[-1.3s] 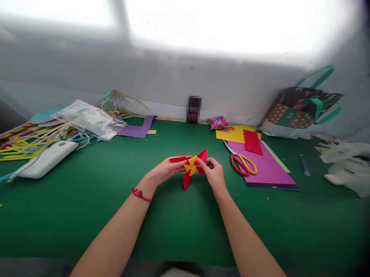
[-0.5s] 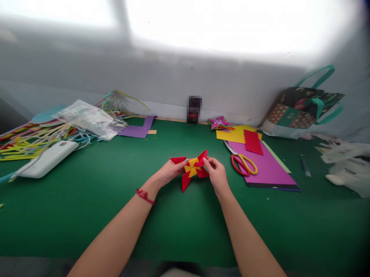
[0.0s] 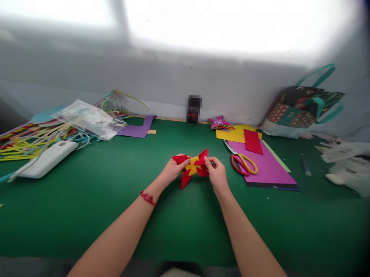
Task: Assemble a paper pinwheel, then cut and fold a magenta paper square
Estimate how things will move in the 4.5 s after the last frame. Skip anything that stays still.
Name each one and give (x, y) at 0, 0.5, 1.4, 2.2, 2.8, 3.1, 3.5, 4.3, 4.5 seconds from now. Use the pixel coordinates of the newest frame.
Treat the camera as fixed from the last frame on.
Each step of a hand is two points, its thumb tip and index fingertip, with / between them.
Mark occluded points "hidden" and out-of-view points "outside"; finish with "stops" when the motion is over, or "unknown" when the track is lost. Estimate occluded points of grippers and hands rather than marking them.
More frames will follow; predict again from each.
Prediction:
red and yellow paper pinwheel: (193, 165) (193, 168) (190, 175) (189, 180) (188, 180) (187, 180) stops
left hand: (192, 160)/(194, 158) (191, 162)/(193, 165) (186, 160)/(193, 160) (192, 166)/(192, 169) (190, 166)/(191, 168) (190, 164)/(192, 167) (193, 163)/(194, 169) (192, 164)/(190, 169) (192, 164)/(190, 169)
right hand: (207, 158)/(205, 162) (207, 158)/(205, 163) (202, 161)/(200, 165) (197, 164)/(197, 167) (194, 172)/(193, 168) (193, 178)/(192, 171) (192, 178)/(192, 176) stops

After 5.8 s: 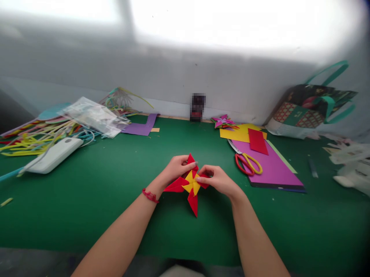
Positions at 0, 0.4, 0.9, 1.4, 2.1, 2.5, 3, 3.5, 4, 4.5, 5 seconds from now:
left hand: (197, 164)/(194, 168) (196, 163)/(194, 168) (196, 169)/(191, 172) (196, 168)/(191, 171) (196, 169)/(192, 172) (196, 167)/(196, 167) (194, 173)/(195, 171) (196, 175)/(197, 172) (196, 177)/(196, 173) (195, 175)/(195, 170) (192, 175)/(192, 169)
right hand: (198, 178)/(200, 178) (198, 178)/(201, 179) (196, 179)/(199, 180) (195, 179)/(196, 177) (196, 179)/(197, 178) (197, 176)/(198, 176) (197, 176)/(199, 175) (199, 172)/(199, 176) (197, 174)/(200, 178) (197, 169)/(200, 177) (196, 168)/(198, 176)

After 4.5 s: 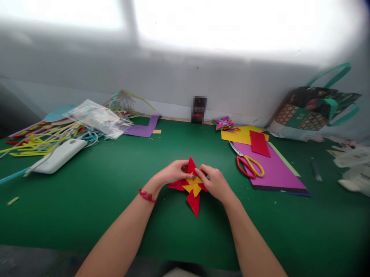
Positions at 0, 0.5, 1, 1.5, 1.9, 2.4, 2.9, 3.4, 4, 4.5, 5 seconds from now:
red and yellow paper pinwheel: (193, 185) (192, 184) (193, 182) (192, 152) (198, 161) (193, 168) (195, 168) (195, 169) (195, 169) (192, 167) (190, 163)
left hand: (196, 177)/(196, 172) (193, 177)/(193, 170) (195, 175)/(195, 169) (196, 162)/(200, 156) (196, 160)/(197, 151) (195, 160)/(191, 158) (196, 163)/(195, 157) (196, 161)/(197, 155) (197, 162)/(200, 156) (194, 160)/(196, 156) (191, 156)/(191, 150)
right hand: (198, 171)/(201, 179) (197, 169)/(199, 178) (198, 168)/(197, 176) (198, 169)/(198, 151) (211, 158)/(207, 156) (207, 161)/(210, 152) (203, 162)/(201, 159) (200, 162)/(198, 160) (201, 162)/(199, 163) (198, 165)/(196, 163) (202, 160)/(201, 162)

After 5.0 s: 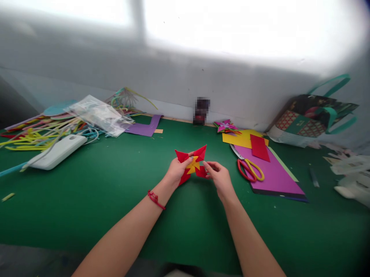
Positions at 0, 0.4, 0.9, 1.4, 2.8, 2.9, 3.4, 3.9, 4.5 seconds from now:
left hand: (194, 158)/(194, 152) (198, 161)/(198, 156) (198, 163)/(199, 157) stops
right hand: (206, 162)/(204, 164) (203, 163)/(204, 165) (200, 163)/(204, 167) (201, 163)/(201, 163) (198, 161)/(199, 163) (198, 162)/(198, 163) (197, 168)/(198, 168) (197, 168)/(197, 166) (195, 169)/(196, 161)

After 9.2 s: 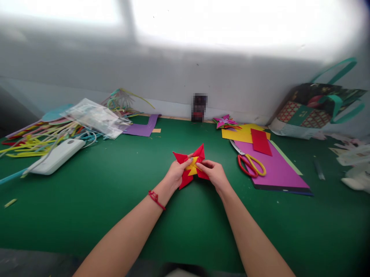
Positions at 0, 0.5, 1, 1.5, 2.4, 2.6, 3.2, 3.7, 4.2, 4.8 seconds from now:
red and yellow paper pinwheel: (192, 166) (194, 169) (194, 170) (193, 167) (195, 165) (195, 165) (195, 163) (194, 167) (199, 158) (199, 141)
left hand: (193, 160)/(193, 154) (196, 163)/(197, 158) (196, 164)/(197, 159) (195, 161)/(194, 155) (198, 163)/(196, 160) (198, 162)/(195, 159) (198, 163)/(196, 159) (197, 162)/(194, 162) (199, 152)/(200, 151) (199, 136)/(198, 137)
right hand: (198, 164)/(197, 164) (202, 165)/(199, 161) (199, 166)/(201, 163) (199, 165)/(198, 162) (200, 165)/(199, 160) (200, 165)/(199, 160) (200, 165)/(198, 160) (200, 166)/(197, 161) (203, 153)/(199, 144) (200, 133)/(200, 136)

